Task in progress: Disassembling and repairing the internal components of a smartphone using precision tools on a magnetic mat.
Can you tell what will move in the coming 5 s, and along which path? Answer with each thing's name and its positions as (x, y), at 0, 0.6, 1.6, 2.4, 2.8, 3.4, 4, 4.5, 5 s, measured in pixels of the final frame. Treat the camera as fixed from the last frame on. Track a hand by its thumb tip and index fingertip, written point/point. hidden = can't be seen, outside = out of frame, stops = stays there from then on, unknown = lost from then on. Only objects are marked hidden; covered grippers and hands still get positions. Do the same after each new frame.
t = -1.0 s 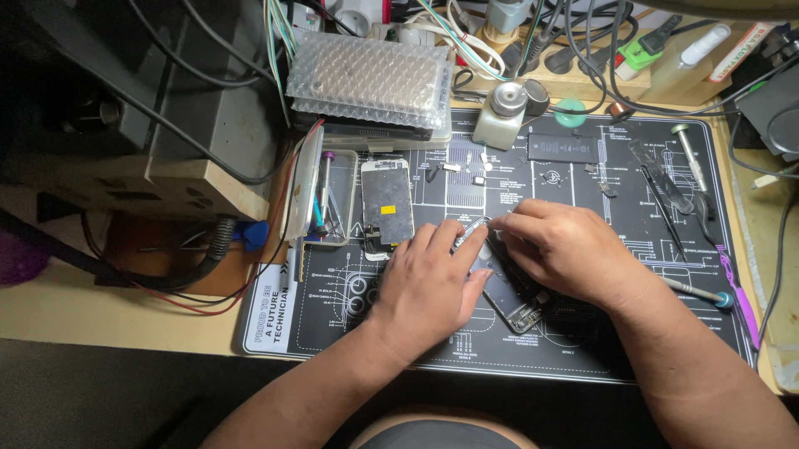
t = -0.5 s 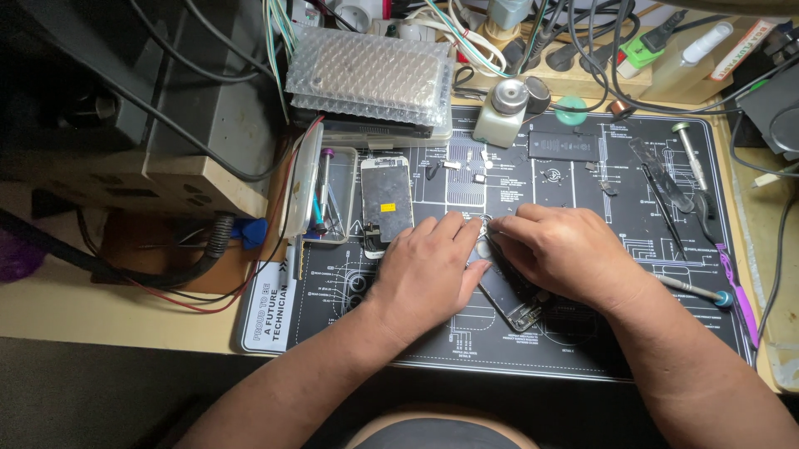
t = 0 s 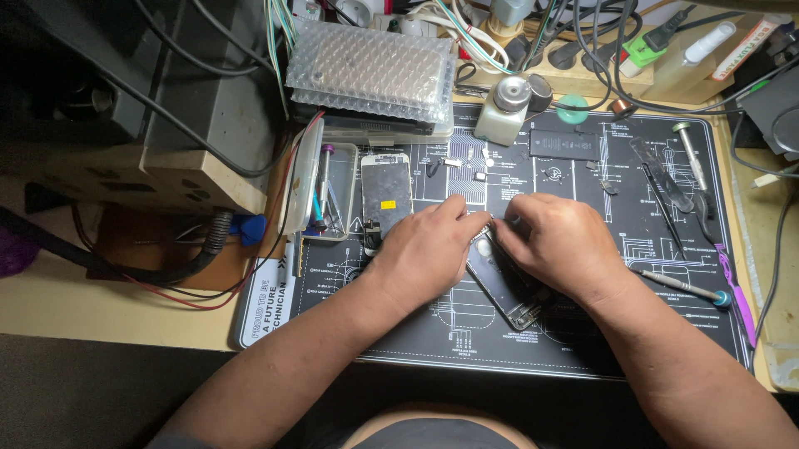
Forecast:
left hand: (465, 237)/(481, 221) (474, 229)/(470, 227) (472, 224)/(473, 230) (468, 233)/(479, 230) (465, 236)/(475, 231) (475, 236)/(476, 228) (502, 251)/(475, 235) (504, 252)/(476, 231) (496, 247)/(510, 235)
right hand: (501, 227)/(514, 223) (496, 224)/(511, 220) (513, 222)/(516, 216) (510, 224)/(515, 217) (507, 257)/(527, 252) (507, 271)/(548, 258) (548, 297)/(569, 284) (536, 285)/(543, 275) (539, 288)/(523, 262)

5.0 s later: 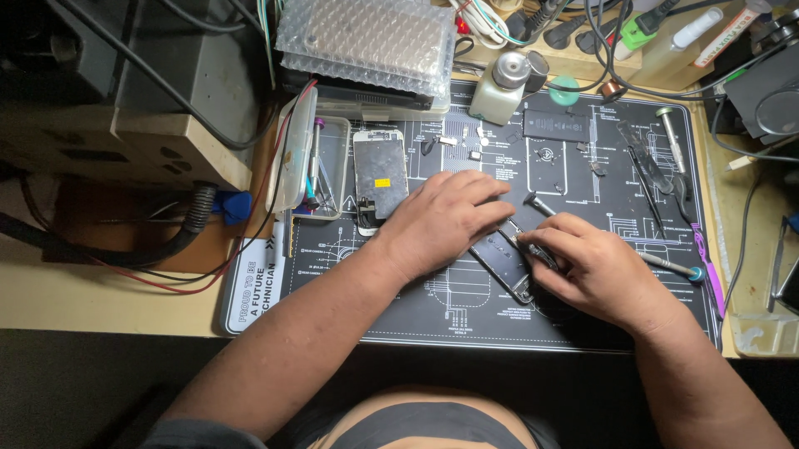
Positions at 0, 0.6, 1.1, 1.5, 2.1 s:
left hand: (495, 226)/(508, 214) (473, 227)/(485, 228) (486, 227)/(482, 227) stops
right hand: (535, 266)/(520, 241) (552, 267)/(527, 245) (539, 264)/(522, 246) (525, 252)/(532, 242) (526, 249)/(532, 245)

